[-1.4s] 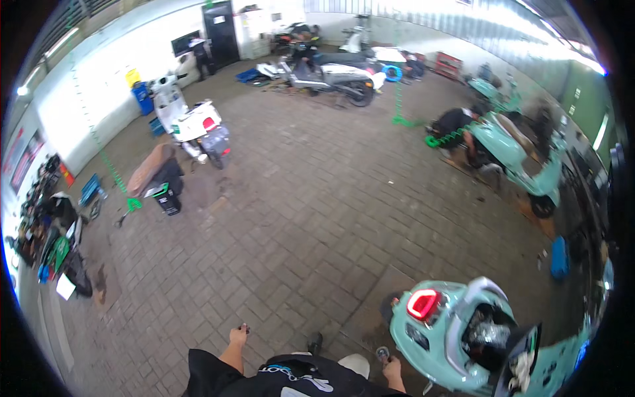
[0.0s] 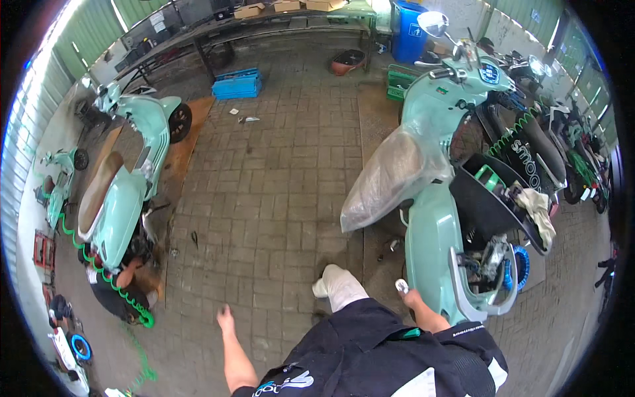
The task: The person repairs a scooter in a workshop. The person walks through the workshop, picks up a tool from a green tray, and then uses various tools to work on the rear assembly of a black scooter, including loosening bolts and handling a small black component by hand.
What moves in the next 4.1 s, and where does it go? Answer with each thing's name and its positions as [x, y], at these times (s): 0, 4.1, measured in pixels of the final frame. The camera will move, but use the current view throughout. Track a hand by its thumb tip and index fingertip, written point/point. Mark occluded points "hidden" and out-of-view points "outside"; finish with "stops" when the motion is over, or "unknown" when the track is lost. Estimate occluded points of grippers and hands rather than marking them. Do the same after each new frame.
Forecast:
ratchet torque wrench with black grip: [407, 296] [309, 67]
left hand: [226, 305]/[229, 309] [410, 89]/[409, 93]
right hand: [398, 292]/[406, 294] [314, 70]/[308, 72]

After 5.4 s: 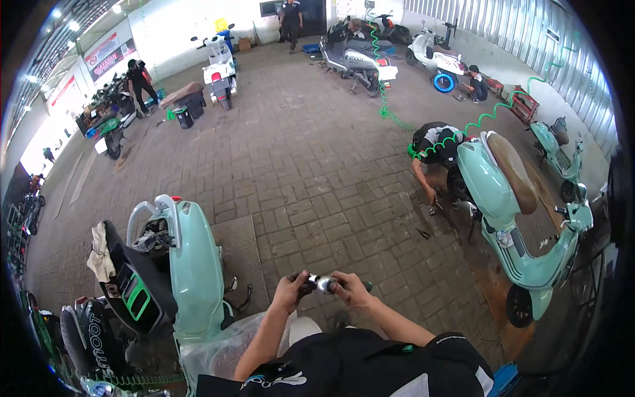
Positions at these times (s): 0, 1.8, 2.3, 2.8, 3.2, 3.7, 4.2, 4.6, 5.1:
ratchet torque wrench with black grip: [343, 286] [209, 136] [172, 148] [142, 173] [119, 211] [122, 291] [142, 334] stops
chrome socket: [313, 281] hidden hidden hidden hidden [123, 299] [139, 345] stops
right hand: [330, 286]/[332, 283] [202, 137]/[208, 138] [167, 151]/[172, 151] [138, 182]/[138, 183] [119, 217]/[120, 219] [124, 291]/[123, 296] [146, 333]/[146, 335] stops

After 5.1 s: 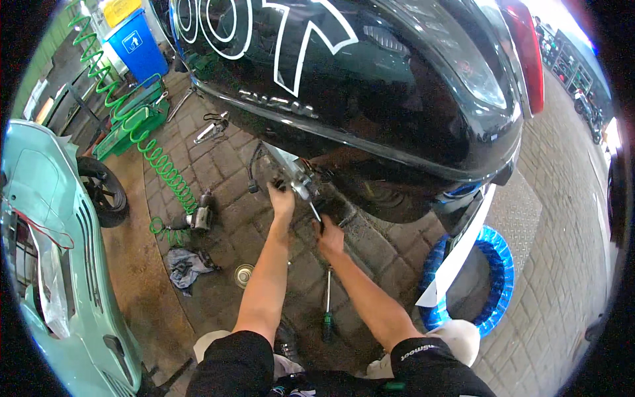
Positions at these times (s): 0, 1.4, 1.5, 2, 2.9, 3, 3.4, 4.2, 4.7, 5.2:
ratchet torque wrench with black grip: [317, 216] [317, 212] [317, 211] [307, 207] [311, 209] stops
left hand: [285, 181]/[274, 178] [300, 177]/[297, 174] [302, 177]/[297, 172] [304, 177]/[295, 169] [297, 169]/[289, 166] stops
right hand: [316, 222]/[321, 221] [317, 221]/[320, 212] [317, 222]/[319, 211] [304, 210]/[310, 199] [308, 210]/[309, 202] [308, 211]/[310, 203] [308, 211]/[308, 210] [309, 212]/[309, 214] [307, 215]/[312, 210] [312, 216]/[315, 211]

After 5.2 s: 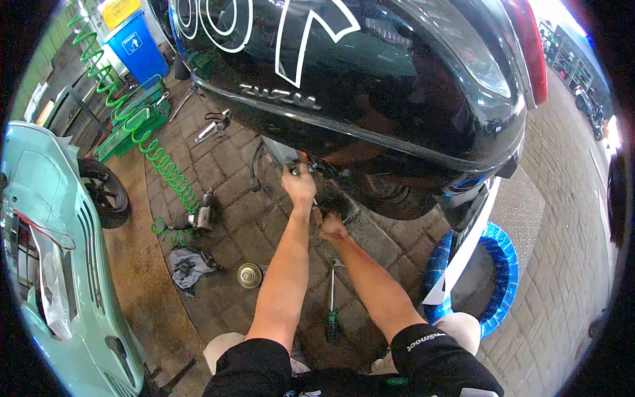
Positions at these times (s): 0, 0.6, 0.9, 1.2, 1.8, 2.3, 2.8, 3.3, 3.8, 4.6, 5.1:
ratchet torque wrench with black grip: [317, 206] [318, 206] [319, 207] [322, 207] [328, 208] [316, 207] [314, 209] [328, 212] [335, 212] [319, 207] [327, 213]
left hand: [301, 163]/[293, 162] [300, 163]/[295, 163] [301, 162]/[295, 164] [300, 160]/[298, 167] [302, 158]/[304, 169] [303, 166]/[290, 163] [299, 166]/[296, 166] [301, 161]/[299, 167] [305, 160]/[306, 168] [303, 165]/[297, 166] [301, 162]/[298, 166]
right hand: [315, 214]/[318, 209] [319, 222]/[317, 207] [326, 230]/[325, 220] [318, 224]/[329, 222] [321, 207]/[338, 220] [312, 210]/[312, 200] [306, 218]/[307, 207] [322, 223]/[331, 219] [337, 226]/[344, 228] [305, 215]/[306, 202] [322, 225]/[331, 220]

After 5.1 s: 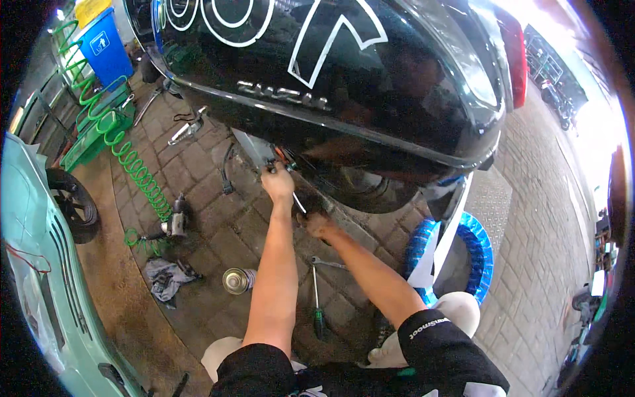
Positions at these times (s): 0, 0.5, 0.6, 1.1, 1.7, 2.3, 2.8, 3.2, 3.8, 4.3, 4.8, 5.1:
ratchet torque wrench with black grip: [304, 211] [310, 210] [308, 211] [285, 201] [290, 207] [311, 215] [287, 203] [289, 208] [305, 213] [304, 215] [290, 205] [292, 206]
left hand: [276, 162]/[273, 165] [278, 158]/[280, 169] [279, 159]/[277, 168] [279, 166]/[270, 159] [274, 167]/[268, 163] [274, 159]/[281, 166] [280, 171]/[267, 166] [279, 176]/[271, 167] [275, 162]/[274, 168] [274, 164]/[271, 167] [277, 177]/[271, 168] [276, 170]/[264, 164]
right hand: [298, 223]/[306, 219] [306, 221]/[318, 221] [304, 221]/[311, 220] [277, 198]/[278, 193] [280, 212]/[286, 205] [305, 226]/[323, 225] [277, 210]/[277, 201] [281, 211]/[281, 202] [306, 229]/[313, 223] [299, 230]/[309, 225] [280, 216]/[276, 203] [286, 215]/[283, 210]

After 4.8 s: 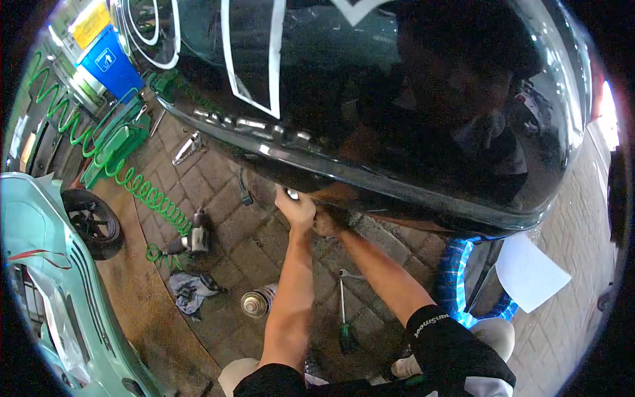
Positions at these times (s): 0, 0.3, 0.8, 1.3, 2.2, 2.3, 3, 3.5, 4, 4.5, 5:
ratchet torque wrench with black grip: [314, 214] [316, 217] [339, 228] [316, 213] [330, 226] [336, 225] [338, 220] [319, 216] [325, 223] [347, 232] [323, 209]
left hand: [296, 188]/[289, 178] [294, 180]/[282, 173] [291, 168]/[302, 177] [298, 179]/[291, 178] [293, 173]/[293, 177] [296, 171]/[301, 178] [304, 172]/[301, 175] [304, 188]/[297, 186] [297, 178]/[294, 178] [302, 173]/[307, 182] [308, 175]/[299, 179]
right hand: [305, 224]/[301, 210] [311, 224]/[307, 218] [338, 250]/[360, 247] [302, 217]/[305, 212] [325, 239]/[340, 232] [332, 239]/[352, 238] [349, 239]/[346, 224] [319, 217]/[313, 216] [326, 235]/[323, 224] [351, 252]/[360, 241] [310, 219]/[310, 209]

